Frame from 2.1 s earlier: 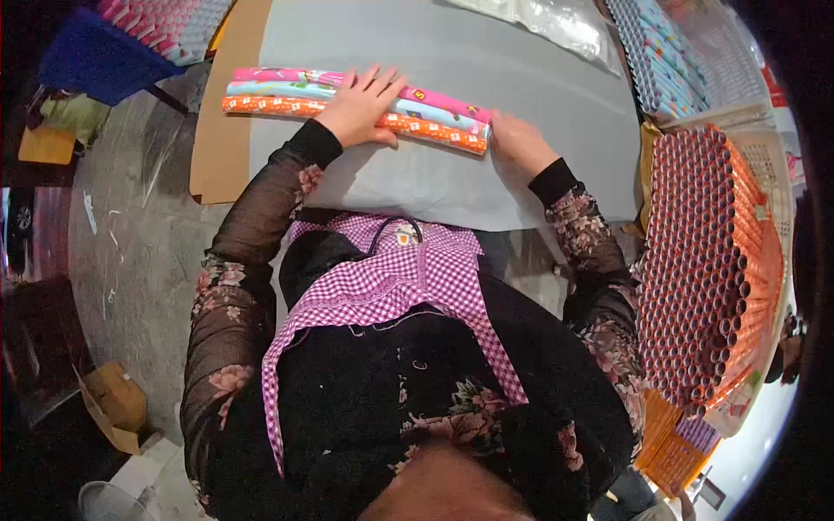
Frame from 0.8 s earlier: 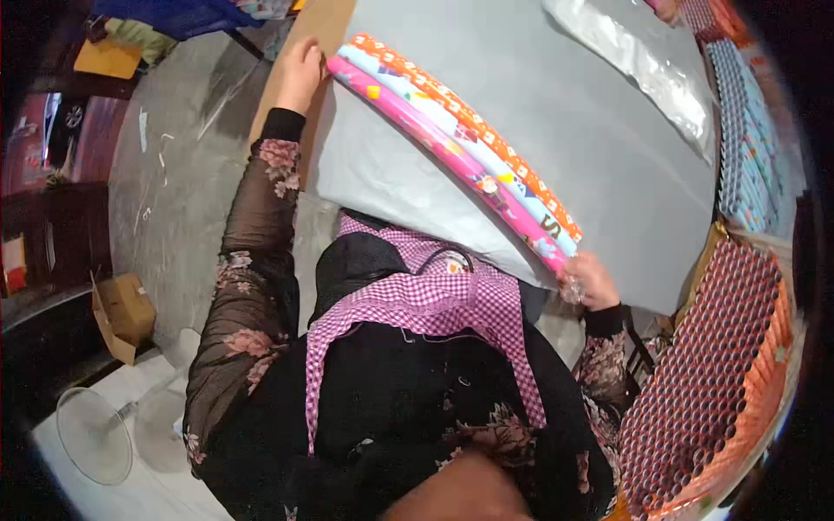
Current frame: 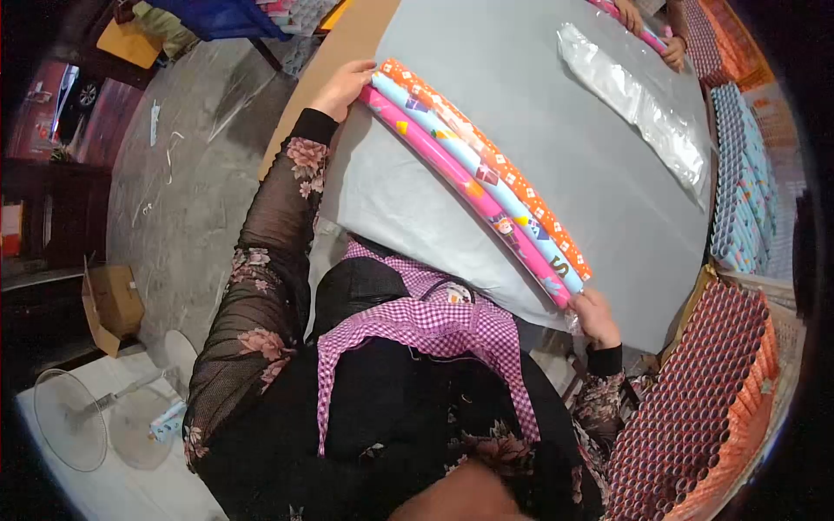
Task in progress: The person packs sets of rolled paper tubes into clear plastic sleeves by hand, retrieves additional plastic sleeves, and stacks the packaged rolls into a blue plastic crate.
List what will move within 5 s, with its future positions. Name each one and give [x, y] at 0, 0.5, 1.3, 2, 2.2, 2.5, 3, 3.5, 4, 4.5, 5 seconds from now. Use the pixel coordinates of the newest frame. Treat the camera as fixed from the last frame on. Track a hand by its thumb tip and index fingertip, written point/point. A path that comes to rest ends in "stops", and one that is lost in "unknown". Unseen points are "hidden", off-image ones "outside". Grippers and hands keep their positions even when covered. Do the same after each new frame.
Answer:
three patterned paper rolls in a clear plastic sleeve: [485, 171] [472, 165] [474, 142] [467, 141] [475, 146] [489, 153] [494, 163] [500, 163] [489, 151] stops
left hand: [373, 74]/[378, 66] [368, 70]/[376, 65] [365, 77]/[364, 61] [361, 87]/[354, 77] [362, 84]/[357, 78] [449, 117]/[454, 76] [478, 187]/[505, 137] [492, 189]/[513, 138] [500, 190]/[518, 138] [496, 189]/[515, 138] [500, 184]/[510, 140]
right hand: [572, 298]/[565, 306] [579, 300]/[571, 303] [579, 264]/[587, 248] [582, 266]/[589, 244] [586, 267]/[589, 243] [587, 262]/[590, 237] [600, 269]/[605, 244] [573, 261]/[579, 248] [572, 259]/[583, 245] [585, 269]/[604, 232] [551, 296]/[545, 298]

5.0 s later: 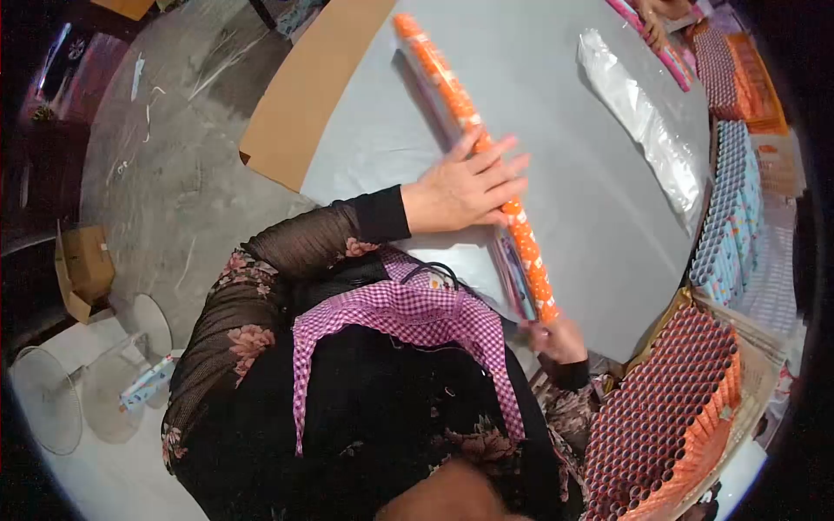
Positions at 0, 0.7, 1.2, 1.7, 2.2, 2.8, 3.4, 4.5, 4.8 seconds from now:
three patterned paper rolls in a clear plastic sleeve: [490, 169] [484, 168] [486, 173] [486, 184] [493, 189] [491, 187] [489, 187] [485, 186] [483, 179]
left hand: [503, 221]/[520, 177] [500, 223]/[514, 188] [476, 185]/[493, 166] [494, 225]/[533, 187] [491, 234]/[535, 192] [491, 238]/[534, 192] stops
right hand: [536, 317]/[529, 318] [518, 316]/[525, 329] [567, 281]/[570, 271] [563, 273]/[571, 260] [622, 325]/[627, 320] [594, 302]/[599, 304] [567, 307]/[564, 287] [555, 293]/[552, 281] [548, 286]/[543, 286]

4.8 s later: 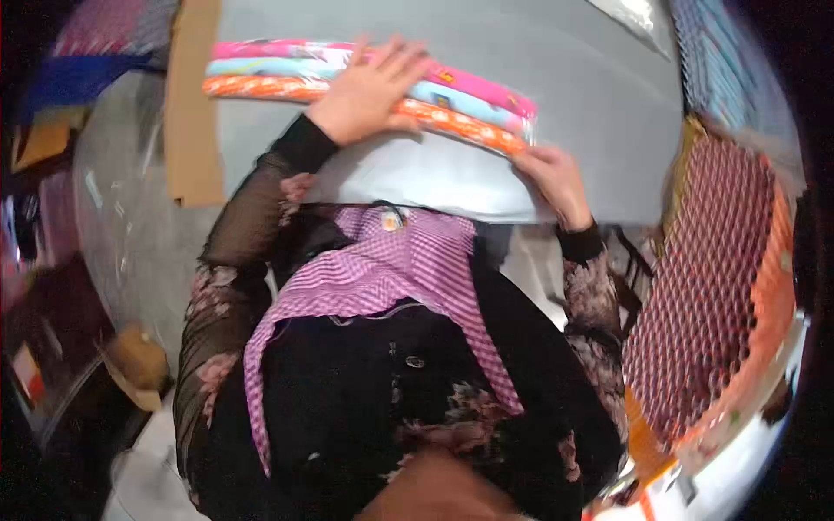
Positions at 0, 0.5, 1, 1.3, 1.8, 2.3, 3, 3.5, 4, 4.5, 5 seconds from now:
three patterned paper rolls in a clear plastic sleeve: [375, 79] [362, 79] [360, 81] [362, 82] [369, 89] [374, 89] [372, 79] [366, 75] [364, 78] [359, 76] [357, 76]
left hand: [418, 128]/[430, 59] [410, 140]/[420, 62] [408, 140]/[415, 65] [409, 146]/[418, 66] [405, 139]/[421, 65] [407, 136]/[423, 63] [409, 141]/[422, 62] stops
right hand: [517, 157]/[514, 160] [525, 155]/[532, 162] [521, 159]/[524, 166] [533, 154]/[540, 166] [567, 160]/[528, 166] [543, 174]/[529, 164] [533, 158]/[530, 167] [535, 169]/[531, 168] [538, 170]/[540, 176] [533, 168]/[537, 177] [525, 172]/[529, 180]

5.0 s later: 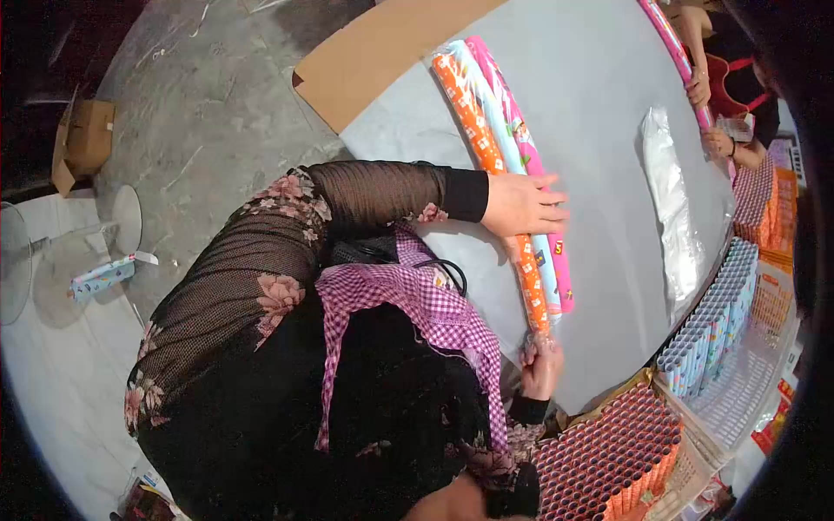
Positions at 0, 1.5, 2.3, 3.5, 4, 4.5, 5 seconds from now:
three patterned paper rolls in a clear plastic sleeve: [519, 177] [515, 179] [520, 181] [526, 202] [531, 202] [522, 185] [519, 172]
right hand: [542, 331]/[540, 337] [541, 328]/[537, 332] [546, 324]/[542, 318] [551, 311]/[550, 320] [583, 358]/[579, 351] [546, 316]/[583, 296] [551, 308]/[550, 312]

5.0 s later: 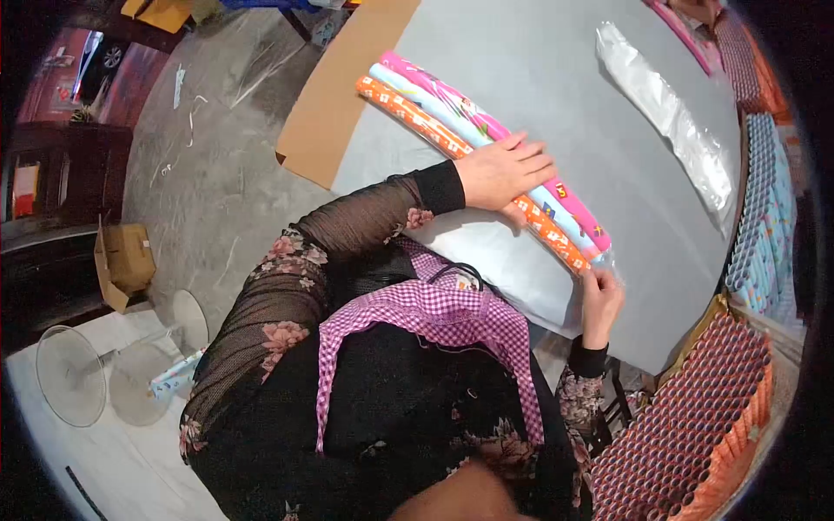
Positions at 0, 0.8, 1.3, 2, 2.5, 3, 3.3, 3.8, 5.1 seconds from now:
three patterned paper rolls in a clear plastic sleeve: [495, 151] [503, 149] [503, 161] [507, 158] [514, 162] [507, 159] [506, 155] [501, 150] [511, 162]
left hand: [518, 232]/[552, 170] [523, 224]/[555, 166] [522, 219]/[557, 162] [420, 95]/[423, 57] [419, 97]/[427, 64] [419, 100]/[429, 68] [441, 116]/[451, 81] [441, 119]/[447, 80] [514, 198]/[543, 153]
right hand: [587, 271]/[588, 275] [589, 269]/[607, 254] [600, 258]/[608, 240] [613, 255]/[611, 230] [618, 270]/[623, 263] [599, 256]/[591, 266] [599, 255]/[592, 267] [520, 199]/[527, 180] [610, 268]/[608, 270]

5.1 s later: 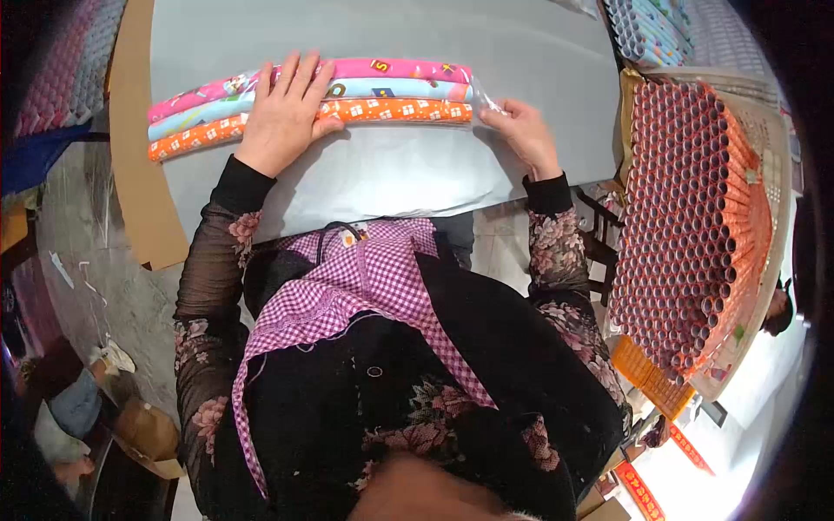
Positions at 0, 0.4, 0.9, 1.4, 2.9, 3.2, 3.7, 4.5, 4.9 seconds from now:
three patterned paper rolls in a clear plastic sleeve: [310, 94] [306, 98] [293, 93] [301, 99] [291, 101] [289, 102] [294, 106] [308, 97] [314, 93]
left hand: [337, 120]/[329, 62] [339, 120]/[329, 65] [341, 125]/[325, 63] [338, 122]/[325, 65] [341, 131]/[324, 73] [342, 133]/[324, 75] [344, 134]/[329, 76] [365, 133]/[352, 69] [306, 112]/[273, 52]
right hand: [484, 111]/[485, 114] [481, 109]/[485, 104] [475, 116]/[476, 112] [485, 108]/[484, 111] [468, 111]/[480, 124] [470, 112]/[481, 123] [469, 111]/[482, 127] [439, 95]/[449, 50] [424, 115]/[431, 61]

